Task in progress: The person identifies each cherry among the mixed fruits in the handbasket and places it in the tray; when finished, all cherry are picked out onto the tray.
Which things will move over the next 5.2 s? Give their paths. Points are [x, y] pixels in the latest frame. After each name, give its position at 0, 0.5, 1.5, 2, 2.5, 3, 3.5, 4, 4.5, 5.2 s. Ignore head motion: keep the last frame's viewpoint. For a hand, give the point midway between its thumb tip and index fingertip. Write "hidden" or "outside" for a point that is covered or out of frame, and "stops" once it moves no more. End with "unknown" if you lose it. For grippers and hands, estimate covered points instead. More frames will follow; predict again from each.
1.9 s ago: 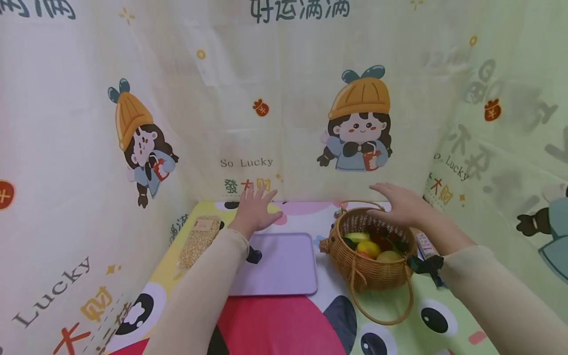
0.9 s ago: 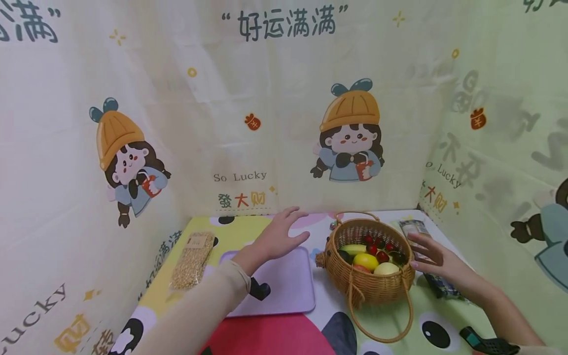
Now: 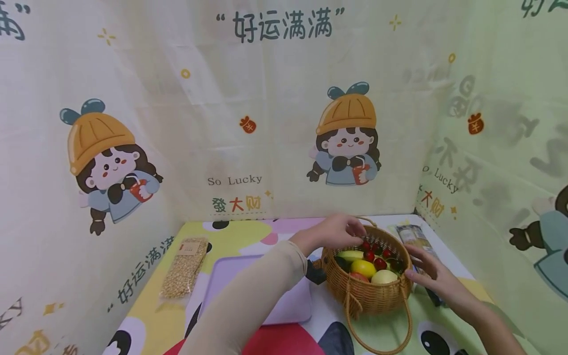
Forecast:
red cherry: [369, 256] [369, 256] [373, 256] [375, 256] [360, 251] [321, 240] [292, 258] [285, 268] [288, 270] [288, 271]
left hand: [366, 242] [372, 251] [377, 263] [380, 261] [365, 255] [326, 245] [295, 262] [288, 272] stops

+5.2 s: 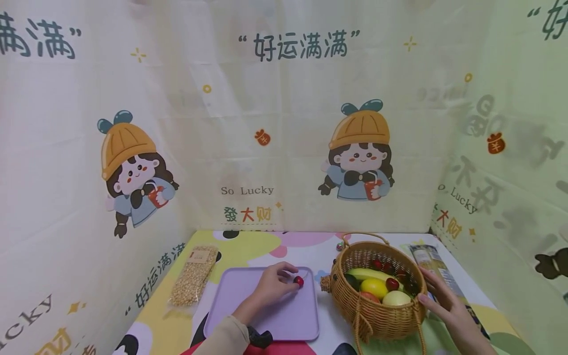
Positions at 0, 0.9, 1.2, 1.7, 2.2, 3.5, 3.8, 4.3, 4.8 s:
red cherry: [392, 284] [392, 284] [392, 284] [392, 284] [392, 284] [390, 273] [384, 265] [374, 263] [335, 257]
left hand: [298, 283] [355, 265] [366, 265] [394, 275] [396, 283] [394, 279] [392, 273] [381, 267] [342, 261]

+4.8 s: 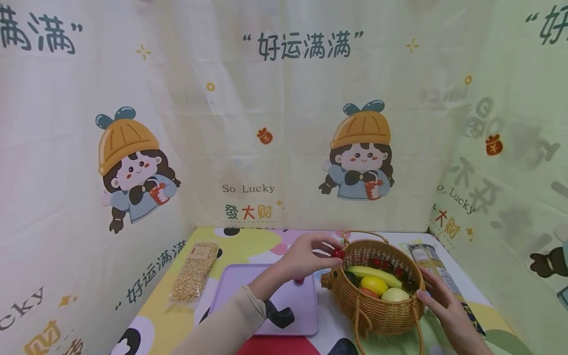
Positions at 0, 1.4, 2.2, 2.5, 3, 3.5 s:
red cherry: [338, 254] [267, 274] [273, 278] stops
left hand: [344, 259] [270, 278] [271, 280] [273, 274] [316, 271] [366, 259]

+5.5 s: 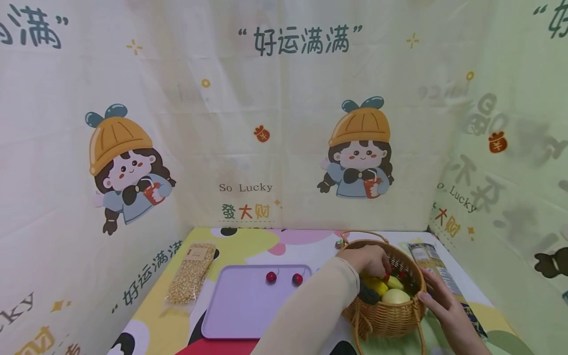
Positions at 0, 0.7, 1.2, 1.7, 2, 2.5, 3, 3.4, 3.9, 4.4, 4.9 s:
red cherry: hidden hidden [383, 273] [372, 278] [347, 280] [271, 286] [243, 281] [241, 278] stops

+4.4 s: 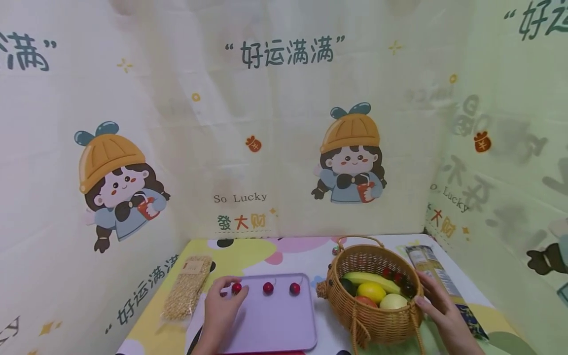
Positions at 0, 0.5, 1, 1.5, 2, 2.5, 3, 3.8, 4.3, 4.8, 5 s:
red cherry: [387, 273] [387, 273] [387, 273] hidden hidden hidden hidden [390, 275] [384, 281] [369, 291] [344, 290]
left hand: [244, 286] [314, 289] [373, 282] [392, 272] [394, 278] [396, 285] [394, 284] [396, 283] [393, 288] [378, 297] [354, 295]

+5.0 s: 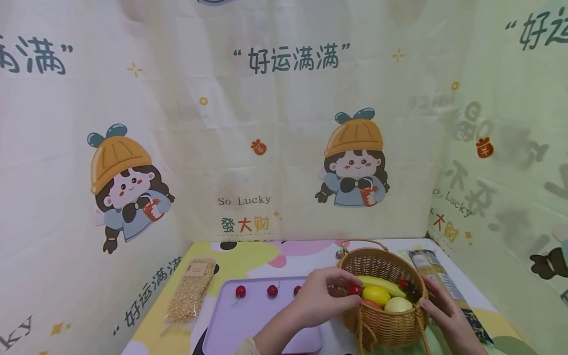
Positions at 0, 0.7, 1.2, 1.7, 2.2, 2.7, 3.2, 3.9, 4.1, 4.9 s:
red cherry: [354, 291] [298, 319] [298, 327] [299, 328] stops
left hand: [364, 296] [306, 325] [305, 333] [307, 334] [334, 320] [382, 288] [398, 276] [414, 290] [415, 293] [405, 290]

